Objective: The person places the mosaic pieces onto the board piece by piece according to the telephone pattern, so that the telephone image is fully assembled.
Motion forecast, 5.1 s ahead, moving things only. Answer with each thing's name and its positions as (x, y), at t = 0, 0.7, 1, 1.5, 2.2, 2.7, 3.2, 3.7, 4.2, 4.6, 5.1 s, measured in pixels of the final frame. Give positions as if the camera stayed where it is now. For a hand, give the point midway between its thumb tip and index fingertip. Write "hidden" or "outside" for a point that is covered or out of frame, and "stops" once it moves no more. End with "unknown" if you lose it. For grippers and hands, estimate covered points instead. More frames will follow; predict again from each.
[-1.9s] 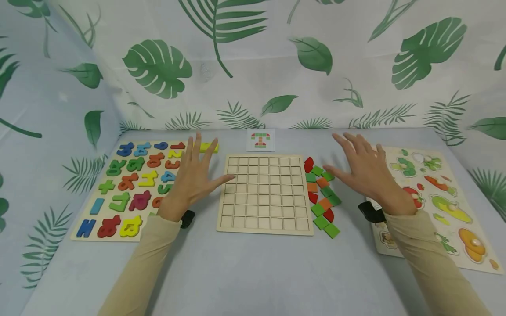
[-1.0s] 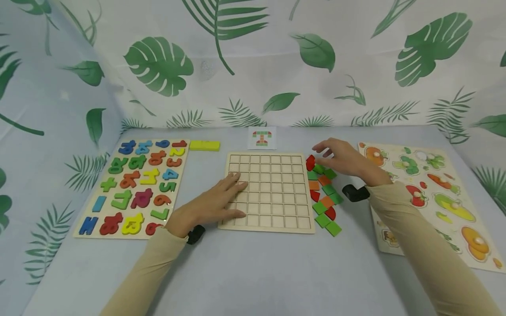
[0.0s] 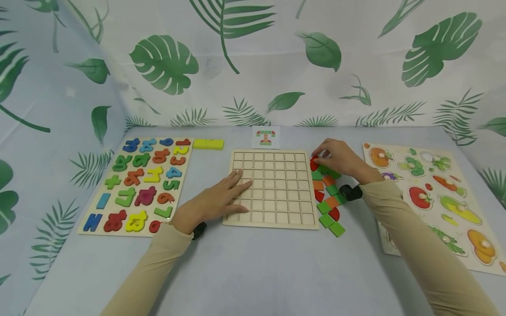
red quarter-circle mosaic piece: (315, 159) (315, 159) (316, 160) (318, 160) (319, 159) (316, 154) (299, 152) (293, 157) (290, 164) stops
left hand: (258, 195) (253, 183) (253, 185) (252, 187) (252, 188) (251, 187) (255, 186) unknown
right hand: (321, 159) (322, 159) (322, 159) (324, 160) (325, 160) (323, 155) (306, 153) (301, 157) (298, 162) stops

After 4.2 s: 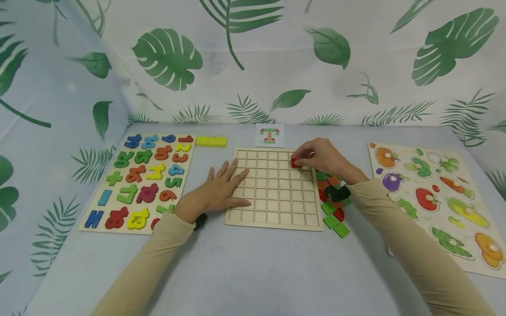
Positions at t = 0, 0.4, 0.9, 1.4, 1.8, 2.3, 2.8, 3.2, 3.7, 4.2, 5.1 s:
right hand: (303, 161) (302, 162) (300, 162) (301, 162) (305, 162) (337, 161) (345, 171) (345, 174) (335, 173) (327, 177) (332, 177)

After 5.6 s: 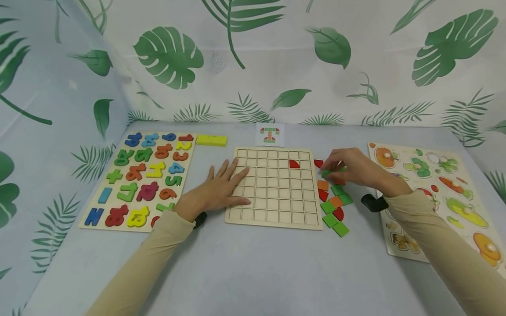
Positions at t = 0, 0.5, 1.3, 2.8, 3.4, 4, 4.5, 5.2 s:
green square mosaic piece: (325, 173) (301, 162) (284, 163) stops
right hand: (332, 175) (309, 160) (292, 160) (290, 162) (290, 165) (320, 170) (340, 192) (342, 193)

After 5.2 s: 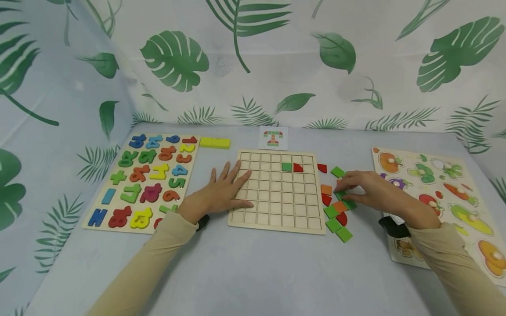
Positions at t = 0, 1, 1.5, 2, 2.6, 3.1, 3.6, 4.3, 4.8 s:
green square mosaic piece: (340, 194) (340, 191) (341, 193) (342, 195) (339, 194) (319, 172) (284, 164) (276, 165) (275, 166)
right hand: (346, 197) (343, 195) (344, 195) (347, 197) (346, 196) (327, 173) (292, 162) (283, 164) (283, 164)

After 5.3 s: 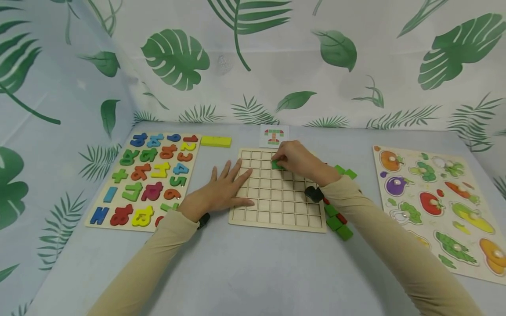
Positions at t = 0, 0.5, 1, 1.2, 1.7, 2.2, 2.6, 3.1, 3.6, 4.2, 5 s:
green square mosaic piece: (351, 204) (351, 204) (351, 204) (351, 204) (351, 204) (352, 205) (354, 205) (355, 204) (344, 190) (289, 159) (267, 164)
right hand: (283, 163) (282, 164) (300, 173) (320, 183) (359, 204) (356, 208) (358, 208) (361, 207) (352, 191) (299, 159) (273, 162)

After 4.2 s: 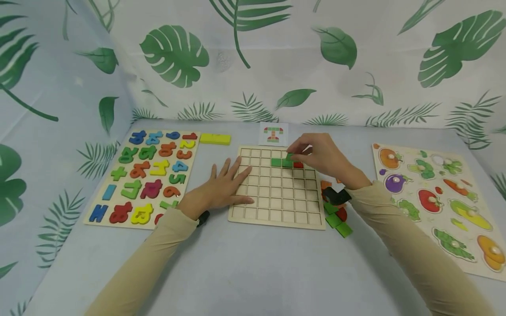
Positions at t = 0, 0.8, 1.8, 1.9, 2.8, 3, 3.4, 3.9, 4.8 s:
green square mosaic piece: (289, 157) (266, 162) stops
right hand: (299, 157) (272, 159) (272, 161) (272, 161) (271, 162) (271, 162) (296, 155) (341, 172) (363, 177)

